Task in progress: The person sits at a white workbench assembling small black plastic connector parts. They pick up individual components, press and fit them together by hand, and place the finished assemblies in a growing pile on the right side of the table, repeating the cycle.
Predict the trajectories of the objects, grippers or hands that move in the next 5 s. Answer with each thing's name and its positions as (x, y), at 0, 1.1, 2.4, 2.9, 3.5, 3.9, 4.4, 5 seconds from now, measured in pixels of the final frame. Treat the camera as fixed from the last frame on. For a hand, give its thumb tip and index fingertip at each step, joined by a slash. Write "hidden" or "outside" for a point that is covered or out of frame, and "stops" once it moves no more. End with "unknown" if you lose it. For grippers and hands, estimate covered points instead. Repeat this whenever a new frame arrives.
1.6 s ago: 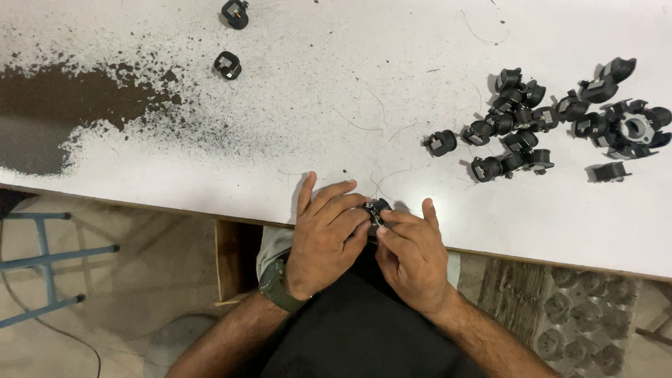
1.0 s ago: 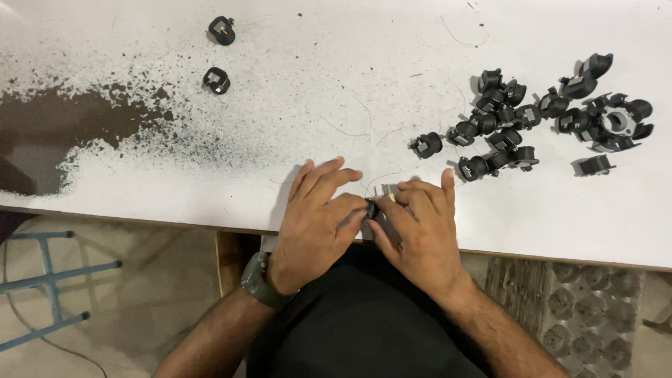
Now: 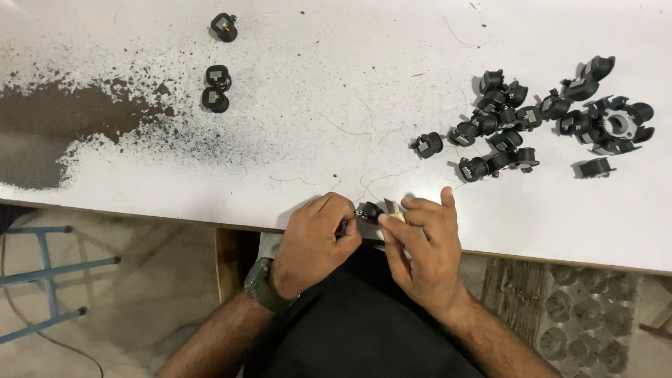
black plastic coil part: (369, 212) (365, 212) (380, 201) (459, 155) stops
black plastic coil part: (214, 100) (214, 100) (214, 100) (256, 123) (381, 213) (372, 209) stops
small knife with taped handle: (395, 211) hidden hidden (439, 188) (396, 191) (402, 213) (391, 241) hidden
left hand: (353, 225)/(345, 222) (351, 222)/(347, 220) (354, 231)/(349, 231) (271, 131)/(257, 115) (359, 222)/(372, 187) (359, 222)/(359, 215) (360, 226)/(360, 220) (358, 221)/(358, 216)
right hand: (382, 231)/(384, 217) (373, 232)/(375, 222) (393, 214)/(390, 207) (431, 207)/(423, 194) (372, 225)/(388, 200) (387, 230)/(391, 218) (378, 234)/(382, 224) (377, 235)/(379, 229)

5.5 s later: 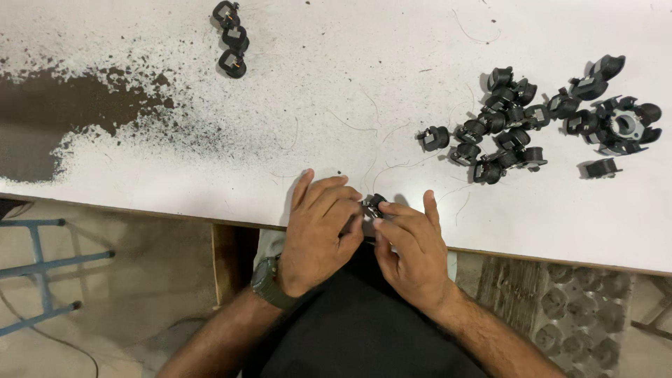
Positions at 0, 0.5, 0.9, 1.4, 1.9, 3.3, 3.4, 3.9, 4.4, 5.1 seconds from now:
black plastic coil part: (374, 206) (378, 209) (377, 210) (376, 214) (379, 214) (457, 159) stops
black plastic coil part: (232, 64) (232, 64) (232, 64) (232, 64) (232, 64) (374, 204) (377, 206) (369, 209) stops
small knife with taped handle: hidden hidden (399, 200) (398, 202) (392, 244) (397, 188) (398, 188) (401, 215) (388, 244) hidden
left hand: (358, 217)/(359, 206) (351, 207)/(362, 199) (353, 222)/(356, 211) (357, 218)/(351, 217) (367, 225)/(358, 221) (362, 223)/(382, 193) (363, 220)/(374, 200) (359, 221)/(360, 213) (357, 224)/(357, 221) (354, 219)/(356, 214)
right hand: (383, 231)/(378, 223) (380, 224)/(391, 203) (374, 227)/(388, 209) (377, 232)/(389, 210) (381, 240)/(386, 229) (373, 223)/(390, 198) (374, 224)/(389, 201) (382, 229)/(388, 219) (374, 236)/(379, 226) (373, 234)/(371, 232)

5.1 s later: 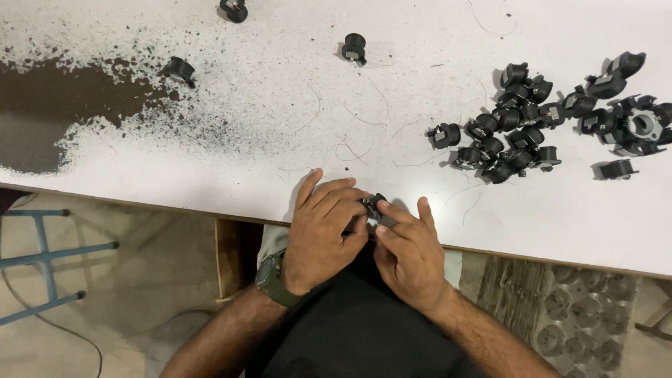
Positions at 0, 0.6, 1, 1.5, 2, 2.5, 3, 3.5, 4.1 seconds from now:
small knife with taped handle: hidden hidden (399, 239) (397, 243) (406, 183) (396, 194) (389, 197) stops
left hand: (361, 216)/(363, 211) (362, 214)/(365, 208) (363, 217)/(364, 212) (363, 219)/(363, 213) (356, 212)/(359, 186) (358, 219)/(359, 212) (361, 209)/(364, 203) (353, 216)/(357, 211) (358, 220)/(360, 211)
right hand: (380, 231)/(378, 230) (382, 231)/(378, 226) (384, 231)/(387, 225) (387, 231)/(387, 227) (383, 225)/(397, 196) (373, 223)/(384, 201) (370, 230)/(380, 208) stops

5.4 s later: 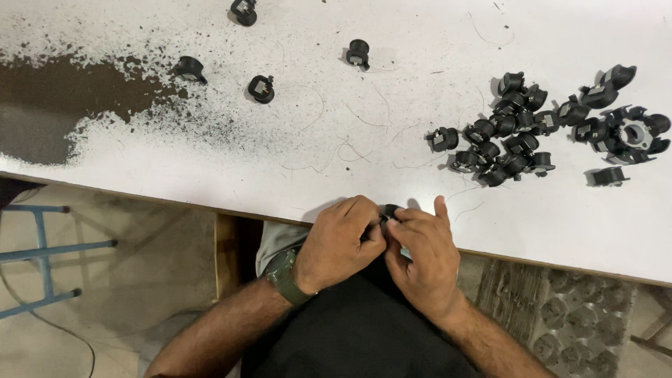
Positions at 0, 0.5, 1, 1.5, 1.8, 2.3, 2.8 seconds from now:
black plastic coil part: (387, 214) (449, 164) stops
black plastic coil part: (358, 54) (362, 70) (367, 211) (374, 212) stops
small knife with taped handle: hidden (420, 191) (386, 188) (400, 196) (386, 230) (392, 249) (388, 250)
left hand: (377, 224)/(370, 220) (349, 79)/(365, 65) (362, 225)/(363, 196) (361, 227)/(363, 219) (361, 228)/(361, 219) (365, 224)/(366, 218) (356, 227)/(358, 222)
right hand: (391, 233)/(394, 223) (417, 213)/(408, 199) (377, 230)/(376, 198) (381, 226)/(393, 210) (382, 242)/(384, 228) (374, 238)/(381, 231) (374, 237)/(378, 230)

